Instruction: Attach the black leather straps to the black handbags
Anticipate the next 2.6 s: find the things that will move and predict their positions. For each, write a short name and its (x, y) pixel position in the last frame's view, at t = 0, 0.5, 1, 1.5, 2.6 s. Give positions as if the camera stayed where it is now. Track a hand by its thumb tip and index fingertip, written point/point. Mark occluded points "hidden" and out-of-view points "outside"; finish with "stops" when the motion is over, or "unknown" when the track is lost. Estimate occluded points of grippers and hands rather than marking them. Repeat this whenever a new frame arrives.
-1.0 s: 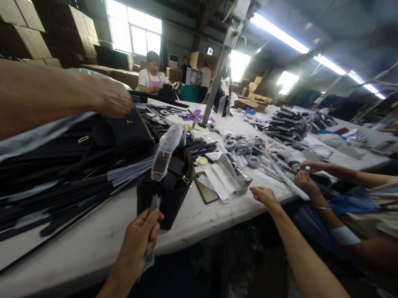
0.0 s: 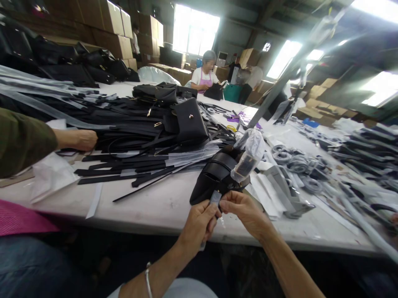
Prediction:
left hand: (217, 203)/(219, 216) (221, 204)/(222, 220) (219, 205)/(219, 220) (216, 210)/(214, 222) (214, 222)/(216, 231)
right hand: (219, 202)/(225, 205) (214, 200)/(222, 206) (224, 205)/(212, 205) (213, 208)/(220, 217) (216, 200)/(216, 208)

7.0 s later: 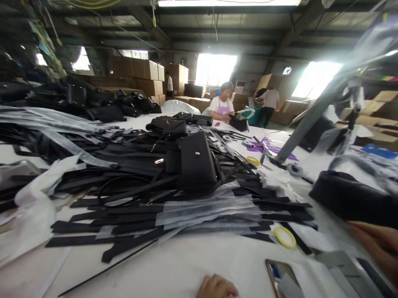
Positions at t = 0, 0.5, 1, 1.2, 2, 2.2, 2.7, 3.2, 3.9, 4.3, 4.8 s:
black handbag with gold buckle: (193, 163) (207, 171) (223, 181) (241, 223) outside outside outside outside outside outside outside

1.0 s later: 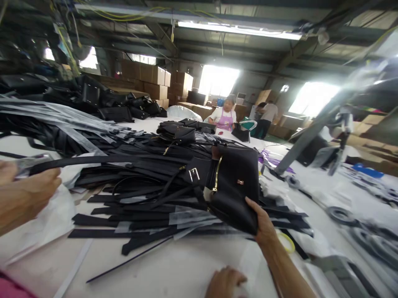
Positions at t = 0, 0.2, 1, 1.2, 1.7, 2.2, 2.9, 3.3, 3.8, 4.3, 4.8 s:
black handbag with gold buckle: (230, 187) (248, 226) outside outside outside outside outside outside outside outside outside
black leather strap in plastic sleeve: hidden hidden hidden hidden hidden hidden hidden hidden (209, 209) (215, 215) (225, 236)
right hand: (243, 198)/(239, 199) (268, 251)/(257, 246) outside outside outside (259, 262)/(258, 254) (216, 215)/(212, 215) (210, 216)/(205, 211) (213, 206)/(213, 209) (251, 214)/(250, 216) (283, 238)/(282, 239)

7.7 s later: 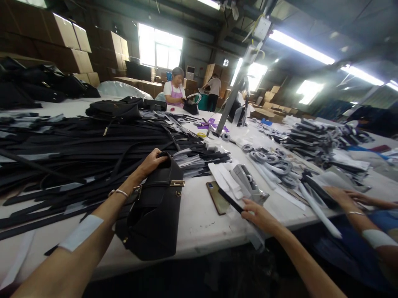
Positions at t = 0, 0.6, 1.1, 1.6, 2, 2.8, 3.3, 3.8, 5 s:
black handbag with gold buckle: (152, 209) (182, 221) (180, 221) (178, 223) (179, 230) (176, 222) (174, 225) stops
black leather strap in plastic sleeve: (250, 219) (241, 190) (213, 193) (197, 192) (189, 200) (180, 189) (176, 198) (175, 197) (177, 207)
left hand: (168, 156)/(163, 157) (168, 170)/(162, 168) (161, 181)/(155, 183) (153, 194)/(154, 187) (153, 195)/(156, 186) (152, 198)/(157, 189) (140, 183)/(148, 192) (141, 182)/(148, 194) (145, 183)/(152, 193)
right hand: (239, 213)/(241, 217) (229, 166)/(230, 171) (202, 186)/(204, 195) (189, 190)/(187, 190) (197, 201)/(188, 201) (187, 189)/(185, 197) (173, 210)/(171, 177) (173, 198)/(168, 197) (165, 186)/(154, 216)

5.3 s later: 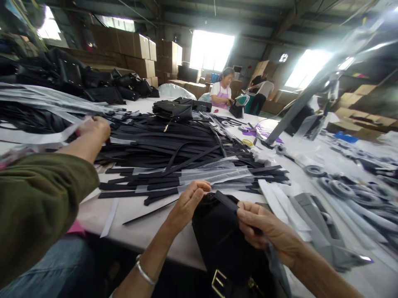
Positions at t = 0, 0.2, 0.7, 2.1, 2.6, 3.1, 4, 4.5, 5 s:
black handbag with gold buckle: (229, 247) (229, 246) (230, 249) (225, 272) (223, 270) (226, 269) (230, 265) (236, 259) (234, 260)
black leather strap in plastic sleeve: (249, 222) (248, 223) (248, 222) (243, 230) (241, 230) (250, 231) (253, 235) stops
left hand: (204, 190)/(212, 192) (211, 199)/(217, 194) (213, 219)/(219, 205) (226, 232)/(229, 217) (228, 230)/(228, 220) (231, 227)/(233, 223) (230, 262)/(235, 241) (232, 233)/(236, 221) (237, 236)/(238, 226)
right hand: (236, 212)/(242, 221) (233, 208)/(234, 221) (235, 202)/(237, 216) (233, 231)/(226, 220) (231, 231)/(225, 222) (237, 228)/(233, 227) (246, 231)/(245, 236) (249, 226)/(246, 232) (245, 227)/(244, 235)

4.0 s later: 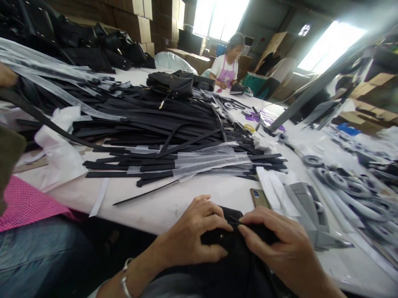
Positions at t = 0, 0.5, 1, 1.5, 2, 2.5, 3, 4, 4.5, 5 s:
black handbag with gold buckle: (224, 257) (230, 250) (227, 249) (227, 250) (223, 253) (222, 253) (225, 260) (224, 254) stops
black leather strap in plastic sleeve: (252, 228) (252, 223) (249, 224) (243, 221) (250, 222) (238, 218) (233, 217) (230, 216) (220, 215) (228, 218)
left hand: (224, 251)/(231, 231) (228, 222)/(234, 211) (232, 225)/(235, 216) (237, 229)/(235, 213) (241, 228)/(233, 214) (239, 226)/(230, 210) (229, 215)/(230, 217) (202, 201)/(201, 209) (170, 190)/(167, 199) (203, 209)/(208, 202)
right hand: (245, 225)/(243, 230) (247, 218)/(243, 223) (242, 217)/(240, 225) (242, 220)/(242, 226) (242, 217)/(243, 223) (239, 208)/(240, 215) (238, 214)/(234, 211) (228, 220)/(224, 213) (229, 223)/(227, 215) (228, 223)/(229, 211)

